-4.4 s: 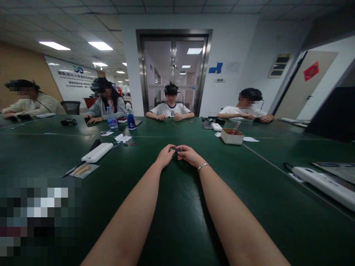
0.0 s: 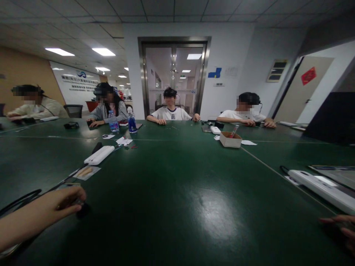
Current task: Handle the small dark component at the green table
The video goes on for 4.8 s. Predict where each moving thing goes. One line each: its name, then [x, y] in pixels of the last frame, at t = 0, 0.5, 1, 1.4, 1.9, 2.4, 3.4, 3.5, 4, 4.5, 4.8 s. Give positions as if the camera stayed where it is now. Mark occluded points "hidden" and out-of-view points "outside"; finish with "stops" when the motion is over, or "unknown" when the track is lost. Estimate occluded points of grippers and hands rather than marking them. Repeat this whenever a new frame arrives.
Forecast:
small dark component: hidden [138, 177] [154, 167] [164, 161] [174, 155] stops

